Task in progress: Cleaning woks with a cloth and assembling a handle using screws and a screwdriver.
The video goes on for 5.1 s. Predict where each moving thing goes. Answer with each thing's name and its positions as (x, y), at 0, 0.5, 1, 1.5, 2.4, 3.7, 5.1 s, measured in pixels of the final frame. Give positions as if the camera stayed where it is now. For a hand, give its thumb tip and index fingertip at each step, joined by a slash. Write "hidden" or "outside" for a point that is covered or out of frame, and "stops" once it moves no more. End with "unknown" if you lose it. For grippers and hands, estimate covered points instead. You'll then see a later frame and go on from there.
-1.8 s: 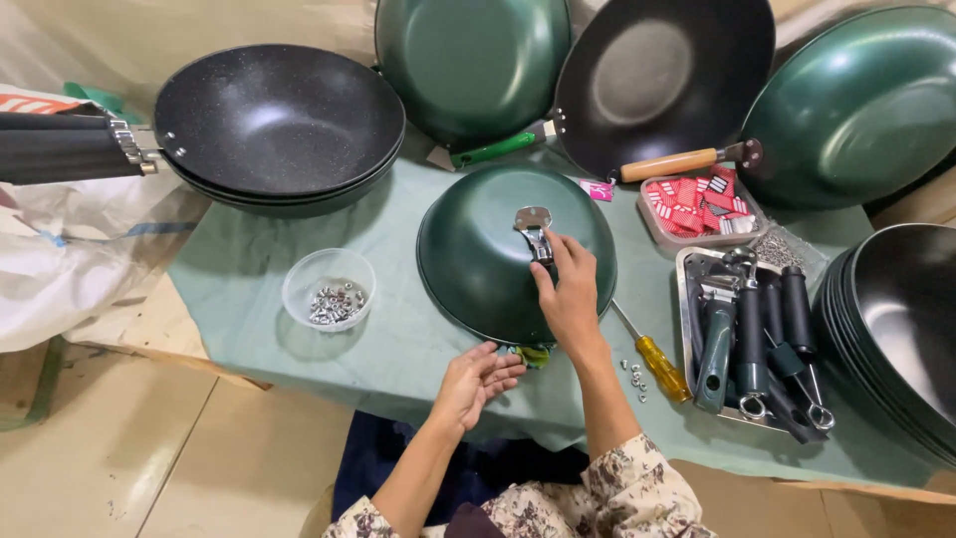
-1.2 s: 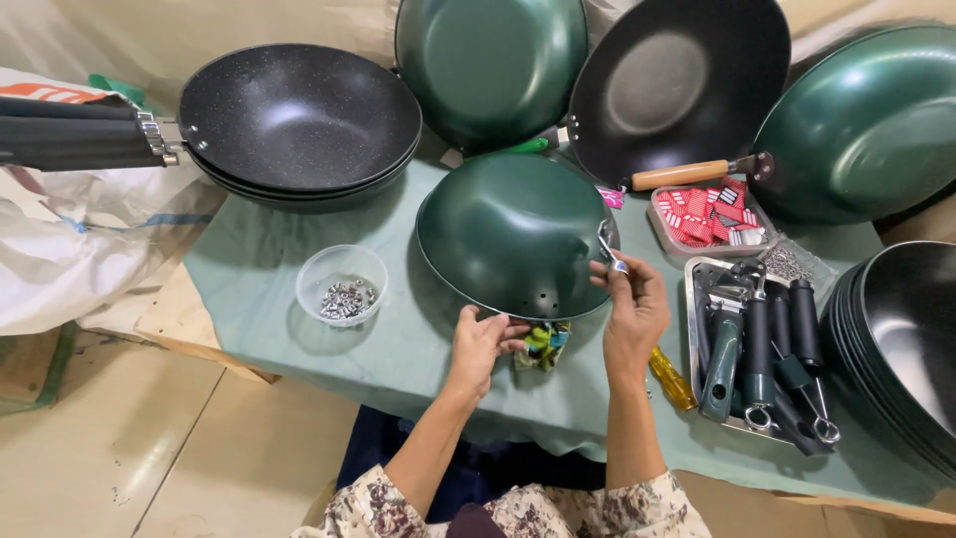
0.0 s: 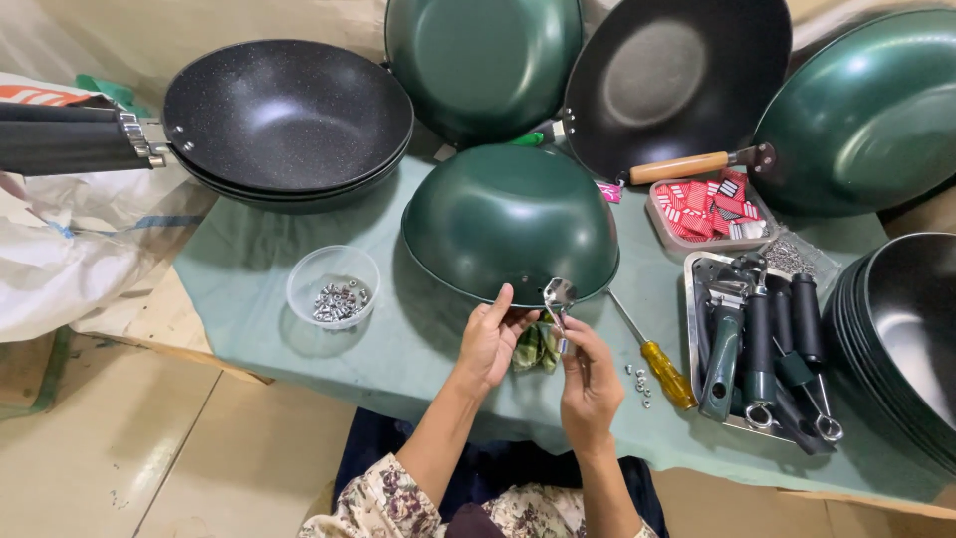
chrome handle bracket: (560, 309) (534, 307) (529, 307) (526, 305) stops
green patterned cloth: (536, 345) (536, 345) (536, 345) (554, 334) (606, 313) stops
small silver screw: (629, 369) (629, 369) (629, 369) (629, 369) (629, 369) hidden (576, 315)
left hand: (508, 286)/(527, 302) (529, 294)/(514, 327) (531, 294)/(518, 326) (525, 290)/(530, 301) (531, 291)/(520, 324) (525, 291)/(537, 302) (519, 292)/(526, 299)
right hand: (570, 351)/(567, 334) (538, 349)/(531, 330) (533, 349)/(526, 327) (569, 329)/(563, 316) (523, 345)/(542, 310) (633, 362)/(629, 349) (578, 319)/(571, 316)

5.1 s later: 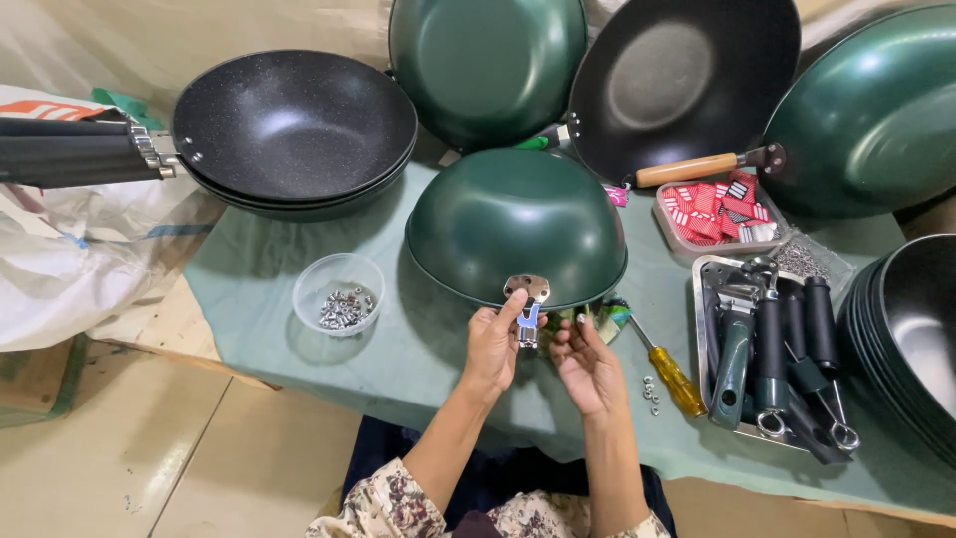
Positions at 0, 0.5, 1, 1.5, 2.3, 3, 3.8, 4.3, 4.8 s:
small silver nut: (654, 411) (654, 411) (654, 411) (654, 411) (660, 407) (571, 318) hidden hidden hidden
right hand: (584, 323)/(577, 319) (537, 289)/(537, 291) (537, 279)/(534, 289) (562, 298)/(548, 308) (658, 414)/(665, 402) (576, 321)/(579, 312) (534, 287)/(540, 284) (574, 290)/(552, 301) (577, 291)/(539, 290)

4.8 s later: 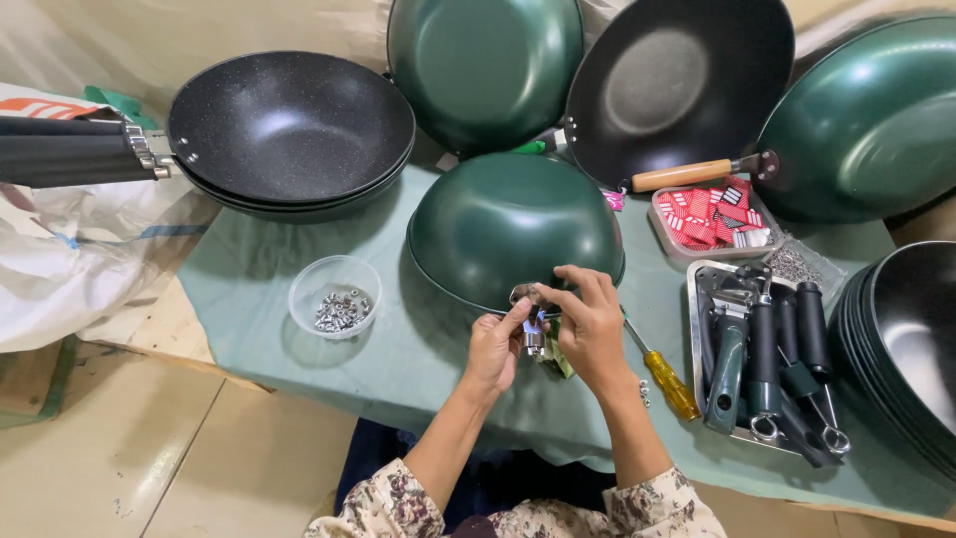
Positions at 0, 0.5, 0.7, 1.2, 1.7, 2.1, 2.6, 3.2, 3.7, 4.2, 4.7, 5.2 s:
small silver screw: (644, 384) (644, 384) (644, 384) (644, 384) (644, 384) (644, 376) (644, 366) (556, 317) hidden hidden hidden hidden
right hand: (576, 294)/(539, 292) (536, 289)/(537, 288) (533, 287)/(539, 291) (538, 286)/(538, 290) (538, 291)/(538, 288) (647, 364)/(654, 361) (645, 371)/(643, 366) (563, 318)/(564, 308) (547, 306)/(553, 289) (547, 304)/(559, 290) (554, 315)/(569, 293) (584, 346)/(585, 319)

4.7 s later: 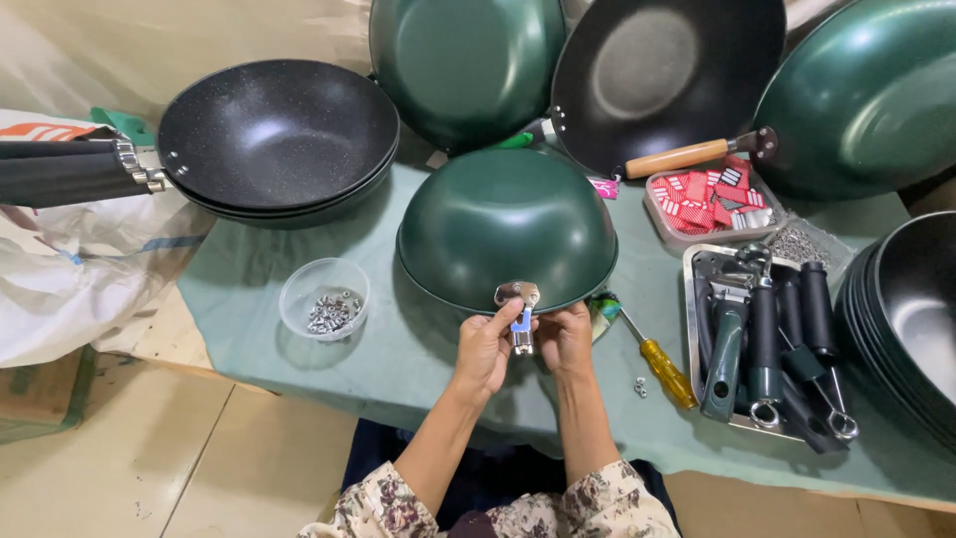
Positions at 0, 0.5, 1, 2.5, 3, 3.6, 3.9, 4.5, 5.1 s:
small silver nut: (642, 393) (642, 393) (645, 393) (527, 299) hidden hidden hidden hidden hidden
right hand: (539, 313)/(552, 290) (569, 343)/(568, 315) (646, 399)/(654, 384) (526, 296)/(544, 296) (575, 307)/(546, 295) (564, 304)/(541, 302) (539, 298)/(540, 301) (534, 297)/(538, 304) (641, 371)/(643, 355)

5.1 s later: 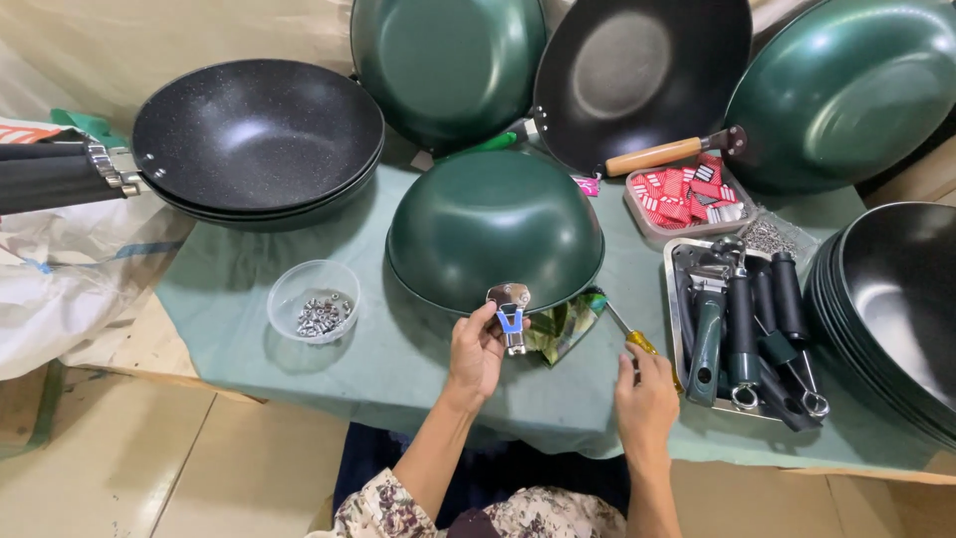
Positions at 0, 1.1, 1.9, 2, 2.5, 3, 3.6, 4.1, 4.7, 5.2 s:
left hand: (493, 304)/(511, 306) (498, 301)/(496, 293) (505, 311)/(497, 306) (503, 312)/(497, 310) (503, 326)/(488, 307) (514, 333)/(492, 303) (497, 320)/(490, 306) stops
right hand: (627, 361)/(628, 345) (504, 309)/(515, 275) (503, 294)/(505, 286) (503, 296)/(505, 292) (511, 294)/(517, 301) (508, 301)/(514, 304) (567, 350)/(569, 348) (583, 356)/(584, 348) (599, 353)/(599, 339) (537, 312)/(538, 294)

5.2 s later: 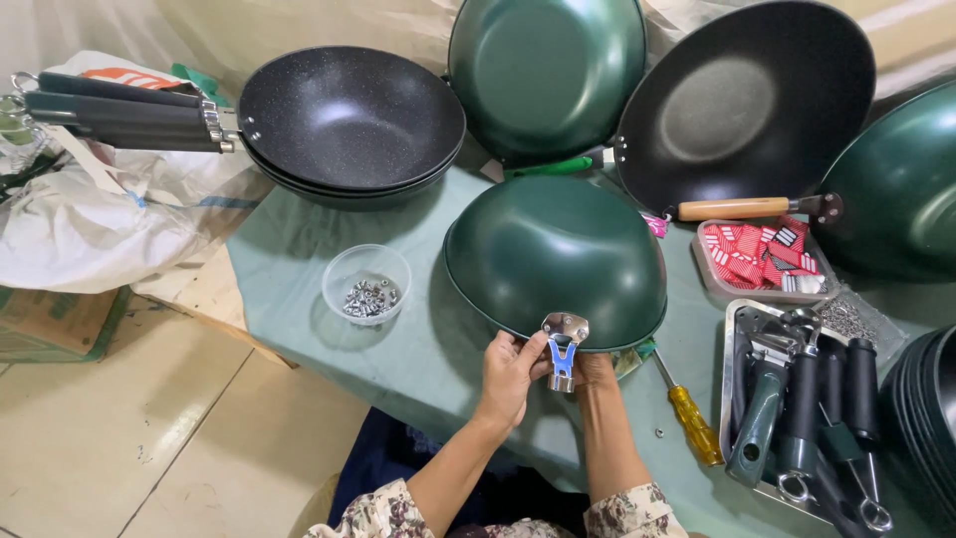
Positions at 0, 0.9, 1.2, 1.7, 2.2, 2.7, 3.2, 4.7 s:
small silver nut: (659, 432) (658, 435) (658, 436) (641, 399) (538, 331) hidden hidden hidden
left hand: (543, 334)/(540, 330) (543, 337)/(534, 344) (543, 337)/(531, 350) (544, 337)/(548, 354) (544, 340)/(549, 343) stops
right hand: (582, 340)/(586, 323) (654, 406)/(645, 383) (657, 442)/(662, 429) (641, 409)/(643, 397) (544, 337)/(544, 331) (546, 335)/(546, 335) (549, 334)/(544, 336) (545, 333)/(540, 330)

